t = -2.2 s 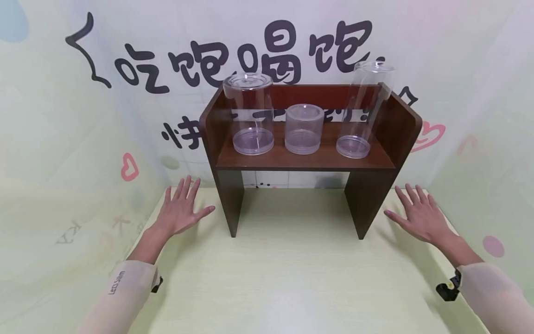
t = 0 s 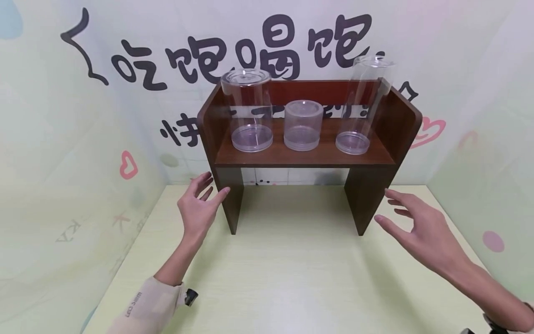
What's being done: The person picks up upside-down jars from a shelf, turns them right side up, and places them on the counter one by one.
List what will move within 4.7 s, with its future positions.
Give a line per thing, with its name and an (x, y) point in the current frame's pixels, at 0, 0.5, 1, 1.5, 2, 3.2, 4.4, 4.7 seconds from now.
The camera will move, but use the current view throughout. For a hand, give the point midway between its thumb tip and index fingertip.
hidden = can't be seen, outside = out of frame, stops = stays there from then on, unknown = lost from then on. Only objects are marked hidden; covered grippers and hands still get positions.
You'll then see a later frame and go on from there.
tall narrow clear jar: (363, 104) (363, 104) (363, 104) (363, 104) (363, 104) (363, 111) (361, 162) (355, 169)
right hand: (372, 205) (363, 180) (361, 140) (364, 108) (372, 80) (374, 80) (388, 146) (385, 157)

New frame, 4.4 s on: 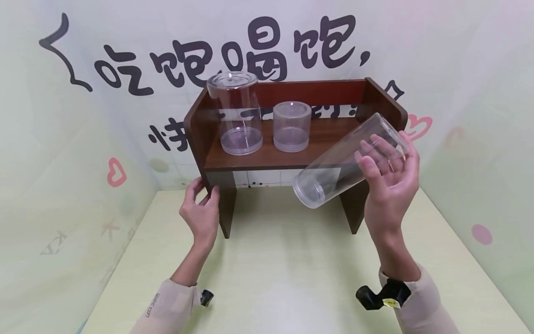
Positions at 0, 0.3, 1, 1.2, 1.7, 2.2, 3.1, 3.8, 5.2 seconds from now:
tall narrow clear jar: (349, 161) (343, 169) (330, 185) (326, 187) (317, 192) (302, 197) (265, 208) (242, 222) (214, 249)
left hand: (203, 181) (195, 185) (265, 197) (275, 198) (274, 203) (260, 206) (233, 209) (224, 213) (205, 233)
right hand: (374, 145) (372, 156) (356, 175) (351, 178) (339, 183) (325, 189) (350, 198) (370, 181) (367, 178)

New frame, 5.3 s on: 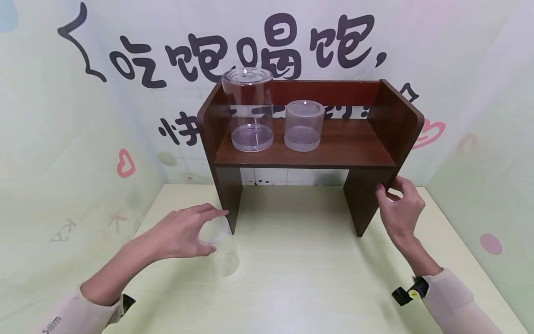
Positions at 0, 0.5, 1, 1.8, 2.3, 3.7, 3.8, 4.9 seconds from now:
left hand: (213, 229) (215, 230) (233, 206) (241, 140) (241, 100) (248, 84) (248, 85) (250, 95)

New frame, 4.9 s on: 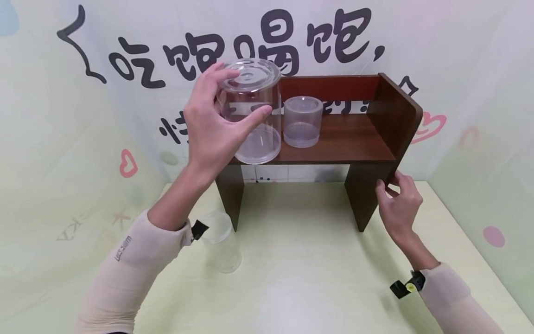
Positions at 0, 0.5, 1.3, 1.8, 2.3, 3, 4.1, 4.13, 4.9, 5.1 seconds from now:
large wide clear jar: (253, 110) (258, 130) (285, 174) (299, 190) (308, 201) (312, 201) (325, 202) (326, 202) (348, 205) (353, 207)
left hand: (246, 93) (245, 118) (263, 165) (272, 183) (273, 195) (273, 197) (265, 197) (263, 196) (202, 168) (201, 163)
right hand: (377, 175) (377, 175) (377, 175) (374, 179) (370, 192) (339, 211) (352, 205) (354, 204) (368, 203) (369, 204)

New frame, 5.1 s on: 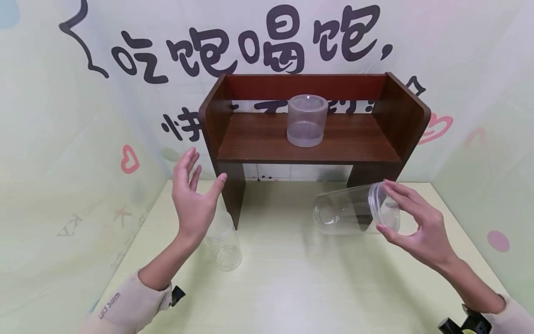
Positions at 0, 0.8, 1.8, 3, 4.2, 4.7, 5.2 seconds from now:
large wide clear jar: (357, 209) (375, 229) (396, 241) (406, 248) stops
left hand: (203, 161) (216, 163) (213, 164) stops
right hand: (373, 206) (376, 219) (391, 233) (380, 214) (327, 127) (316, 113) (304, 106)

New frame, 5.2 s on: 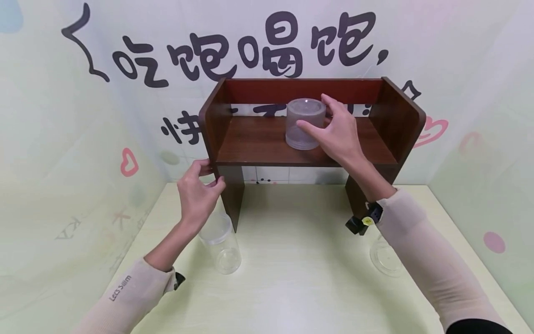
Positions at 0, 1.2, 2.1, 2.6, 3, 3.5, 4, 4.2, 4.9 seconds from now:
short frosted jar: (305, 123) (317, 133) (335, 169) (323, 192) (316, 202) (313, 207) (311, 210) (311, 212) (301, 217)
left hand: (211, 169) (211, 169) (212, 169) (212, 170) (209, 166) (250, 190) (291, 219) (294, 220) (288, 218)
right hand: (302, 109) (316, 118) (342, 160) (331, 187) (324, 197) (320, 201) (318, 206) (316, 207) (325, 210)

